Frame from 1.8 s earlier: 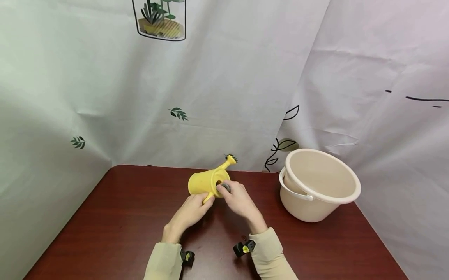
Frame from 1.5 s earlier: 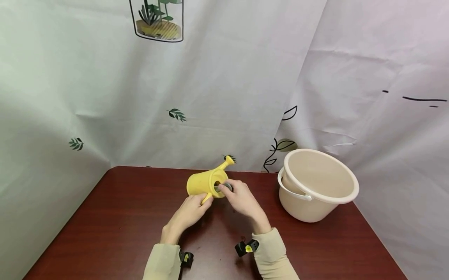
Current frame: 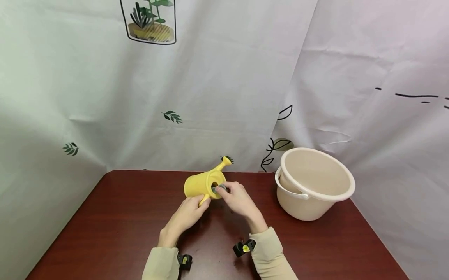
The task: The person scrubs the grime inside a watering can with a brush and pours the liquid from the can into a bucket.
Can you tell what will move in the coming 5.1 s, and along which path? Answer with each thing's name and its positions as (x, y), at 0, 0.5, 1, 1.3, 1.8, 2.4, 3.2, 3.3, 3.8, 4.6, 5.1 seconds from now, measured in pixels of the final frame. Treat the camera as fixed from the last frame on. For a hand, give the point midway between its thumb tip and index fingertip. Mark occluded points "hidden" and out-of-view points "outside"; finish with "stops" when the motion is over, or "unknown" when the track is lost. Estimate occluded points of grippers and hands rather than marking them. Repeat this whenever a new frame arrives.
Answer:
right hand: (214, 195) (218, 192) (224, 190) (221, 192) (213, 193) (221, 191) (220, 194) (219, 194) (215, 195) (228, 192) (224, 192)

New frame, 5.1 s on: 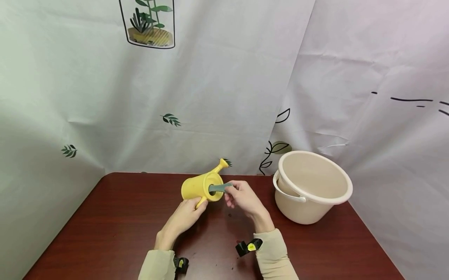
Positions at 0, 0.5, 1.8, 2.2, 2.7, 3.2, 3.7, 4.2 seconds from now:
right hand: (221, 194) (213, 195) (218, 194) (210, 195) (210, 194) (219, 195) (219, 195) (210, 196)

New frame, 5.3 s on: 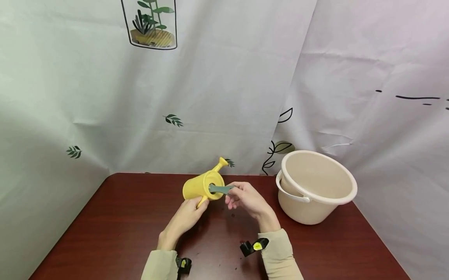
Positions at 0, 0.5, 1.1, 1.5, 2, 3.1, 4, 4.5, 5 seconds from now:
right hand: (223, 195) (221, 194) (214, 193) (211, 195) (219, 193) (214, 193) (216, 192) (221, 191) (213, 192)

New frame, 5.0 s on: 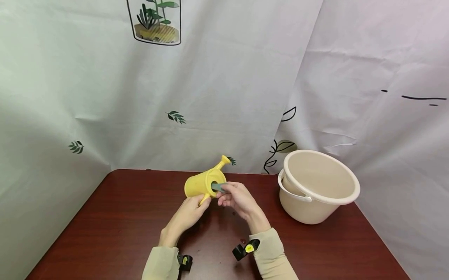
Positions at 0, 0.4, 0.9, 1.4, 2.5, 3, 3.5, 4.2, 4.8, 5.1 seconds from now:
right hand: (215, 190) (214, 189) (217, 191) (227, 192) (214, 192) (218, 193) (225, 189) (217, 188) stops

